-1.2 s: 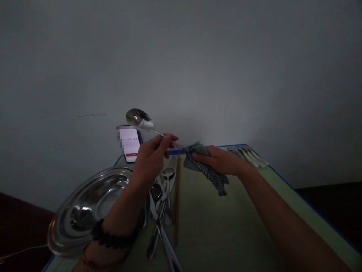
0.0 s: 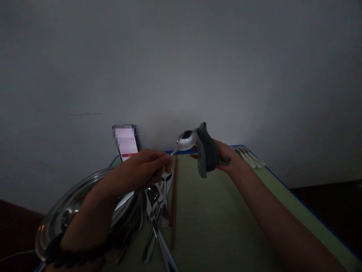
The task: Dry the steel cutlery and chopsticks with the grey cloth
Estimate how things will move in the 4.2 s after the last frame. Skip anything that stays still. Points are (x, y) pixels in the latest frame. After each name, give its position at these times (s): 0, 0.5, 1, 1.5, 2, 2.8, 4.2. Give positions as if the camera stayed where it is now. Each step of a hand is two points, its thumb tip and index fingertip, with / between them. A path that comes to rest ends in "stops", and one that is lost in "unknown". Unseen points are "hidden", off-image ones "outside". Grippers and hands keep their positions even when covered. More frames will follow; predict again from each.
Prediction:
grey cloth: (206, 151) (195, 155) (195, 160) (208, 164) (209, 184) (205, 152) (193, 181)
long slim steel spoon: (174, 152) (173, 160) (179, 163) (180, 161) (179, 177) (181, 152) (176, 171)
left hand: (173, 158)/(169, 174) (172, 163)/(168, 179) (180, 167)/(174, 182) (166, 165)/(164, 174) (173, 178)/(166, 189) (167, 160)/(162, 171) (175, 177)/(172, 188)
right hand: (203, 137)/(198, 139) (198, 138)/(191, 140) (186, 156)/(187, 154) (200, 162)/(194, 156) (196, 187)/(196, 186) (198, 143)/(198, 145) (185, 181)/(187, 186)

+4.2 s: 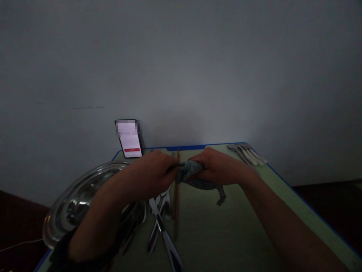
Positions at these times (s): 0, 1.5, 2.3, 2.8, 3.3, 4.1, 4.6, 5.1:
grey cloth: (198, 176) (224, 133) (225, 131) (207, 147) (206, 166) stops
long slim steel spoon: (180, 165) (199, 145) (198, 144) (191, 157) (214, 139) (244, 157) (249, 145) (235, 154)
left hand: (180, 172)/(176, 182) (181, 160)/(175, 172) (181, 169)/(178, 177) (187, 165)/(181, 177) (202, 158)/(195, 173) (244, 152)/(244, 158) (238, 145)/(235, 143) (226, 149)/(221, 145)
right hand: (190, 176)/(191, 181) (224, 119)/(217, 126) (227, 118)/(219, 122) (210, 132)/(204, 135) (215, 158)/(207, 145) (254, 162)/(249, 169) (272, 158)/(264, 157) (256, 172)/(246, 164)

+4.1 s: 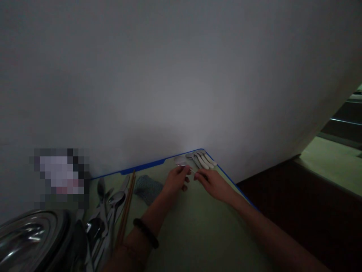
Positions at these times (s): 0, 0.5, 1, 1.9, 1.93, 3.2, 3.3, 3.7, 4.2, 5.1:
grey cloth: (148, 189) (148, 189) (148, 189) (148, 189) (148, 189) (148, 189) (148, 189) (138, 202) (144, 198) (144, 197)
long slim steel spoon: (190, 170) (199, 155) (190, 167) (190, 172) stops
left hand: (189, 166)/(192, 171) (191, 157)/(190, 155) (183, 163)/(179, 159) (189, 163)/(183, 156) (189, 163)/(183, 156) (170, 165)/(172, 158) (155, 172)/(160, 165) (106, 218)/(115, 217) (99, 222)/(106, 216) (90, 230)/(102, 224)
right hand: (196, 174)/(196, 181) (214, 165)/(210, 165) (204, 181)/(198, 175) (207, 177)/(204, 171) (207, 177)/(204, 171) (193, 184)/(189, 180) (183, 191)/(177, 186) (137, 202)/(134, 186) (145, 207)/(146, 197) (143, 207)/(146, 197)

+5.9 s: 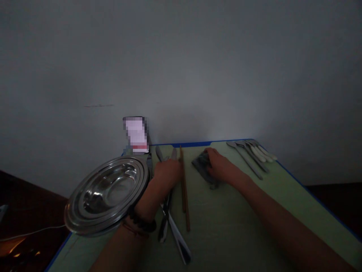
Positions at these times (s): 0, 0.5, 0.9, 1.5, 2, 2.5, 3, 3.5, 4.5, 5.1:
grey cloth: (204, 166) (214, 162) (202, 167) (216, 162) (203, 164) (210, 172) (210, 173) (201, 172) (199, 171) (227, 143)
round steel soup spoon: (186, 180) (195, 175) (191, 173) (194, 174) (192, 173) (191, 174) (193, 173) (188, 171) (185, 169) (199, 174)
left hand: (181, 167)/(177, 171) (198, 163)/(199, 168) (192, 165)/(195, 163) (197, 166)/(197, 169) (195, 165)/(196, 168) (194, 166)/(195, 167) (194, 166)/(194, 168) (190, 164)/(190, 166) (186, 162)/(188, 164) (201, 171)/(203, 173)
right hand: (209, 167)/(205, 157) (216, 159)/(215, 158) (206, 177)/(208, 160) (218, 158)/(214, 156) (203, 172)/(206, 160) (213, 158)/(212, 158) (216, 150)/(210, 153) (205, 188)/(201, 157) (207, 172)/(202, 169) (233, 130)/(232, 129)

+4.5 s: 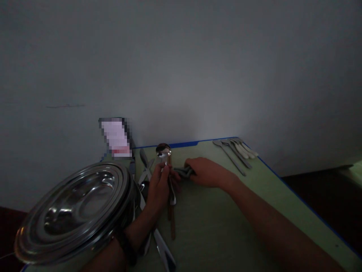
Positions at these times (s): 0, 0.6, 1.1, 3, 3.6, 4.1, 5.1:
grey cloth: (186, 173) (213, 143) (189, 167) (196, 164) (197, 163) (199, 166) (199, 166)
round steel soup spoon: (168, 174) (182, 178) (180, 183) (187, 174) stops
left hand: (170, 166)/(172, 168) (186, 174)/(188, 176) (189, 181)/(189, 187) (189, 179)/(191, 182) (189, 179)/(191, 180) (189, 179)/(191, 183) (190, 181)/(191, 183)
right hand: (192, 174)/(187, 172) (216, 130)/(216, 130) (187, 167)/(184, 156) (197, 151)/(194, 150) (197, 148)/(194, 149) (196, 156)/(193, 150) (195, 157)/(194, 149)

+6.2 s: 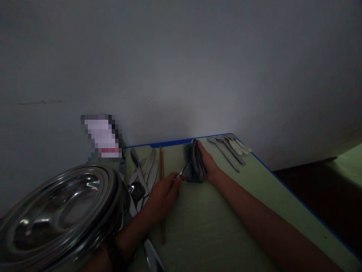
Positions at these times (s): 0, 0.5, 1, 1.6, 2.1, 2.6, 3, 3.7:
round steel soup spoon: (182, 171) (180, 174) (179, 170) (176, 171) (177, 168) (180, 172) (180, 175) (189, 174)
left hand: (181, 179)/(185, 182) (181, 179)/(183, 184) (175, 178)/(180, 186) (176, 180)/(177, 198) (177, 177)/(176, 197) (182, 179)/(180, 196) (181, 178)/(183, 175) (186, 190)/(193, 187)
right hand: (195, 143)/(188, 149) (188, 147)/(184, 150) (186, 159)/(180, 153) (200, 145)/(192, 147) (196, 147)/(187, 146) (194, 148)/(187, 149) (194, 144)/(189, 148) (189, 148)/(186, 150)

